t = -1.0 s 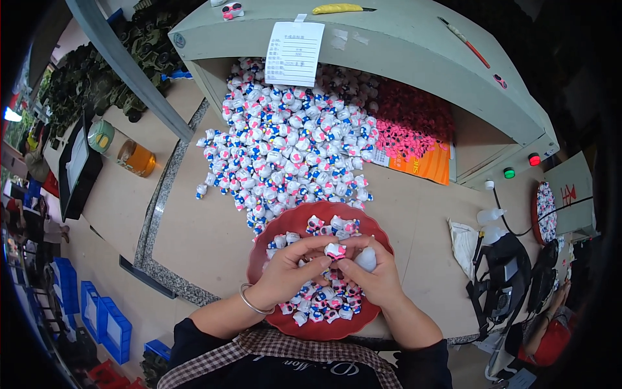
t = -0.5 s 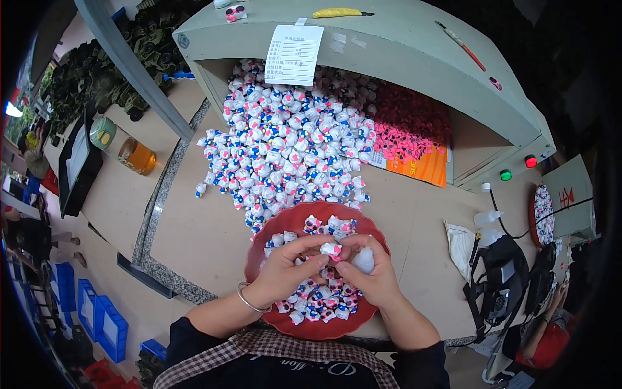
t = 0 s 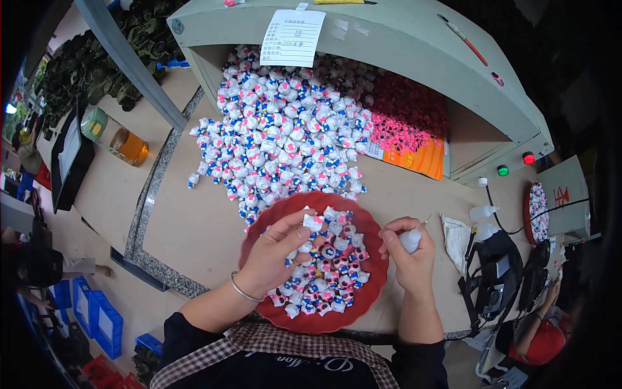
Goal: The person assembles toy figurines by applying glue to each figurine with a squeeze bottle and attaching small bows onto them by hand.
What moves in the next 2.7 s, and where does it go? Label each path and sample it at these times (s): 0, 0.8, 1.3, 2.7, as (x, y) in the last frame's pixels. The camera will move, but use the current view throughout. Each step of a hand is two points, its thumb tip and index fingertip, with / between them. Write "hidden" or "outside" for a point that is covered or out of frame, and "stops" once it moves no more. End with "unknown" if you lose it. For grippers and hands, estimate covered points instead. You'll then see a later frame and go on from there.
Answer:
white cat figurine: (313, 224) (286, 204) (284, 202) (326, 236)
small glue squeeze bottle: (410, 240) (403, 243) (399, 245) (368, 260)
handful of white and blue figurines: (294, 255) (284, 238) (278, 236) (303, 247)
small pink bow: hidden hidden (370, 244) (330, 249)
left hand: (305, 230)/(313, 212) (279, 213)/(286, 197) (274, 210)/(283, 193) (319, 251)/(323, 225)
right hand: (383, 238)/(386, 231) (356, 256)/(353, 249) (376, 248)/(379, 240) (338, 255)/(340, 250)

